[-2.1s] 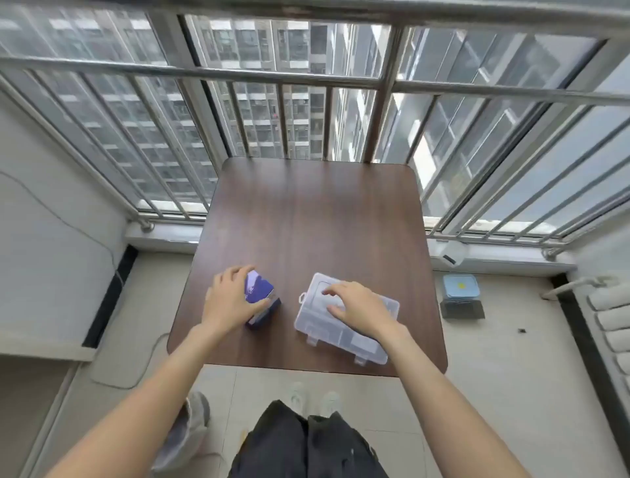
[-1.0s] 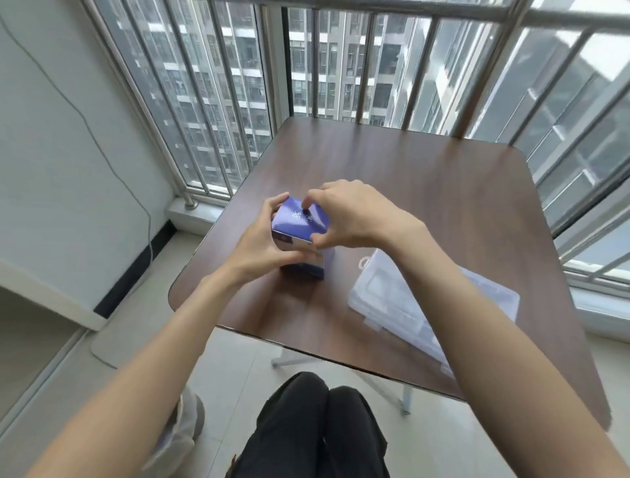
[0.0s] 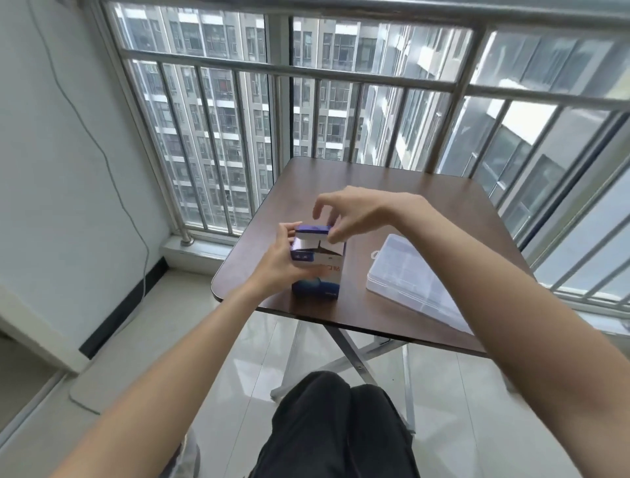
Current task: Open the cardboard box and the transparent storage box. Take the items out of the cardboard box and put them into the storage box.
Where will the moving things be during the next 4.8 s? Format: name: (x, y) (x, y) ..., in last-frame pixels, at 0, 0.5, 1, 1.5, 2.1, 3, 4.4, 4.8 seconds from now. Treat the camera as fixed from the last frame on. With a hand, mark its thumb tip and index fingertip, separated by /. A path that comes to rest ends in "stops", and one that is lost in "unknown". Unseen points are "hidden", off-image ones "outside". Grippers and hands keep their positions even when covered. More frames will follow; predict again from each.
blue cardboard bandage box: (318, 263) (318, 260) (318, 263) (297, 250) (297, 250) (297, 250) (294, 253) (292, 253)
left hand: (325, 274)/(302, 231) (329, 250)/(296, 197) (289, 237)/(295, 226) (299, 228)/(288, 206) (407, 292)/(413, 262) (388, 286)/(366, 241) (301, 264)/(281, 209) (300, 264)/(279, 211)
right hand: (323, 238)/(315, 219) (340, 200)/(337, 195) (352, 247)/(349, 241) (340, 247)/(338, 226) (445, 314)/(448, 271) (483, 251)/(487, 250) (297, 234)/(288, 236) (291, 219)/(290, 219)

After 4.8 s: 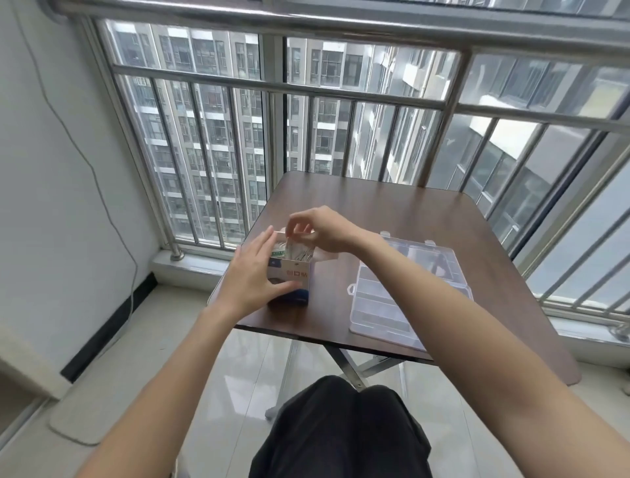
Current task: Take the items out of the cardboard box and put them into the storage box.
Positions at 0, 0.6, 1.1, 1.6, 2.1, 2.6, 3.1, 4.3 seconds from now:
bunch of wrapped bandages: (299, 247) (288, 247) (294, 228) (358, 206) (434, 279) (411, 272) (413, 277) (429, 283)
wrapped bandage: hidden hidden hidden hidden hidden (437, 296) (444, 330) (446, 338)
left hand: (299, 282)/(277, 228) (301, 264)/(278, 226) (303, 259)/(282, 223) (335, 184)/(320, 161) (443, 287)/(446, 289) (412, 284)/(416, 282) (414, 287)/(416, 281) (436, 297)/(436, 286)
right hand: (290, 236)/(288, 236) (278, 236)/(285, 238) (285, 211)/(289, 212) (371, 187)/(372, 188) (449, 282)/(455, 286) (456, 293)/(453, 286) (462, 327)/(457, 321) (443, 299)/(452, 283)

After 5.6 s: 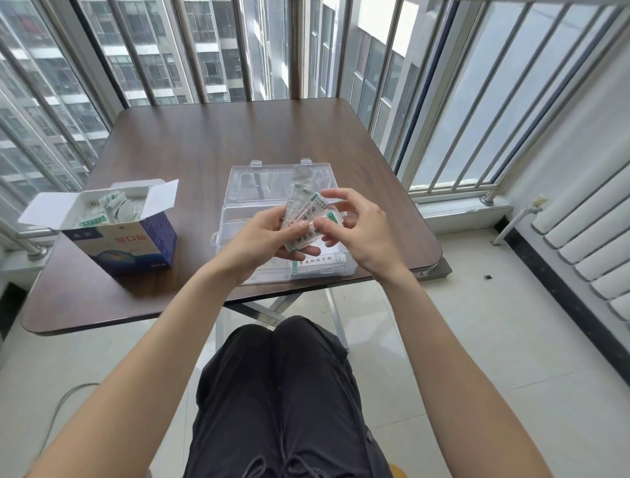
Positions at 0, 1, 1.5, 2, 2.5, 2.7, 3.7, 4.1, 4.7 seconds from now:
blue cardboard bandage box: (120, 233) (120, 233) (120, 233) (120, 233) (120, 233) (120, 233) (120, 233) (120, 233) (151, 238)
bunch of wrapped bandages: (306, 209) (285, 194) (317, 228) (327, 254) (317, 254) (317, 263) (312, 266) stops
wrapped bandage: (324, 222) (311, 259) (320, 261) hidden hidden hidden hidden hidden hidden
left hand: (311, 221)/(319, 214) (271, 192)/(284, 216) (308, 234)/(310, 215) (321, 243)/(328, 234) (311, 243)/(320, 240) (313, 253)/(310, 245) (308, 243)/(302, 242) (130, 227)/(90, 158) (151, 231)/(123, 184)
right hand: (315, 220)/(322, 193) (315, 245)/(325, 245) (359, 228)/(346, 230) (338, 244)/(336, 246) (326, 250)/(326, 249) (321, 251)/(326, 247) (339, 236)/(341, 243) (189, 185)/(185, 182) (120, 211)/(137, 202)

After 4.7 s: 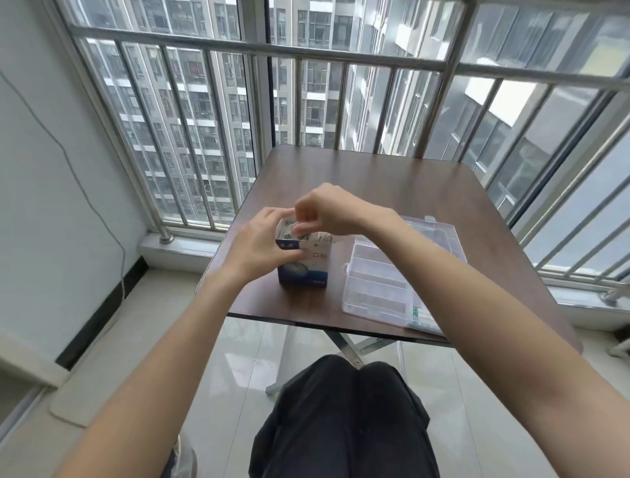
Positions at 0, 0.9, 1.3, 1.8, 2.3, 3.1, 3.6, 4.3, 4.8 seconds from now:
bunch of wrapped bandages: hidden (299, 228) (296, 227) (310, 200) (318, 202) (426, 223) (447, 269) (434, 266) (461, 287)
wrapped bandage: hidden hidden hidden hidden hidden hidden (495, 274) (454, 326) (454, 326)
left hand: (307, 251)/(295, 209) (308, 253)/(297, 211) (307, 252)/(299, 218) (308, 249)/(296, 214) (315, 218)/(297, 204) (413, 232)/(403, 228) (437, 274)/(429, 271) (423, 267)/(419, 253) (461, 288)/(457, 283)
right hand: (292, 230)/(305, 226) (297, 225)/(295, 217) (289, 229)/(282, 224) (312, 186)/(308, 176) (322, 189)/(316, 181) (449, 215)/(446, 200) (490, 275)/(488, 271) (456, 305)/(459, 308) (479, 279)/(473, 280)

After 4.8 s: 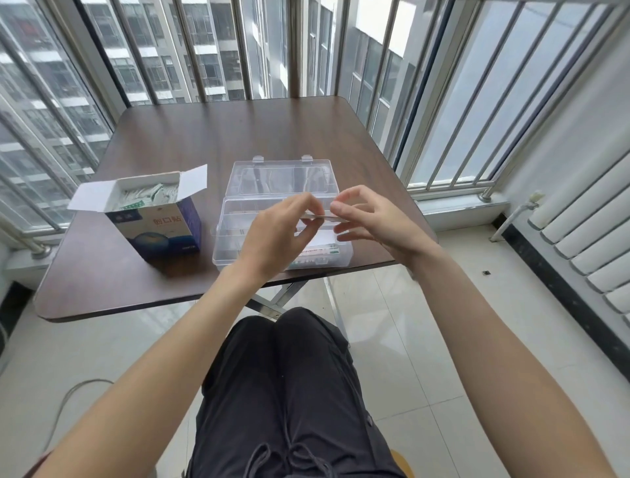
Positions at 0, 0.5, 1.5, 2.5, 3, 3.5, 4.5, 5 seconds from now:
blue cardboard bandage box: (154, 217) (154, 217) (154, 217) (154, 217) (154, 217) (154, 217) (160, 220) (154, 201)
bunch of wrapped bandages: (319, 218) (321, 238) (319, 249) (313, 250) stops
bunch of wrapped bandages: hidden hidden hidden hidden hidden hidden (145, 181) (139, 142)
left hand: (321, 219)/(316, 215) (313, 236)/(310, 223) (314, 246)/(301, 242) (318, 253)/(309, 233) (314, 260)/(306, 248) (156, 234)/(122, 166) (148, 223)/(121, 171) (145, 208)/(121, 153)
right hand: (330, 205)/(332, 207) (324, 242)/(322, 232) (327, 235)/(338, 239) (331, 226)/(331, 226) (345, 222)/(335, 223) (178, 178)/(168, 176) (131, 166)/(134, 167) (146, 116)/(137, 109)

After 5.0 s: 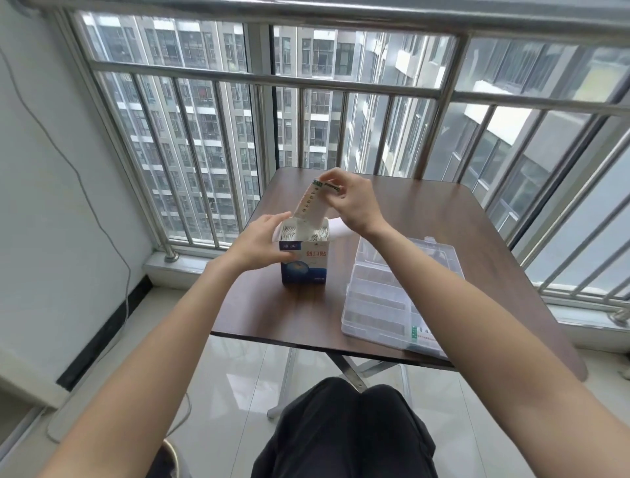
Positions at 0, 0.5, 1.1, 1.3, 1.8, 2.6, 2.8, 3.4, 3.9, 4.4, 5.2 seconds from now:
bunch of wrapped bandages: (312, 206) (367, 214) (427, 265) (412, 259) (388, 262) (413, 267) (404, 257) (437, 272) (425, 241) (441, 270) (433, 302)
wrapped bandage: hidden hidden hidden (458, 275) (441, 309) (434, 321) hidden hidden hidden hidden hidden
wrapped bandage: hidden hidden hidden hidden hidden (446, 292) (446, 314) (444, 322) (444, 322) (444, 322) hidden
left hand: (296, 256)/(291, 209) (363, 215)/(372, 215) (426, 278)/(426, 273) (410, 268)/(412, 264) (385, 270)/(388, 264) (408, 278)/(413, 275) (403, 270)/(406, 265) (430, 279)/(430, 285) (419, 250)/(432, 256) (436, 270)/(440, 285) (430, 290)/(420, 294)
right hand: (324, 189)/(319, 182) (378, 205)/(372, 184) (448, 276)/(450, 261) (471, 262)/(464, 265) (447, 303)/(444, 300) (453, 284)/(456, 277) (447, 305)/(450, 306) (474, 252)/(449, 278) (452, 265)/(437, 273) (454, 267)/(456, 266) (443, 309)/(441, 290)

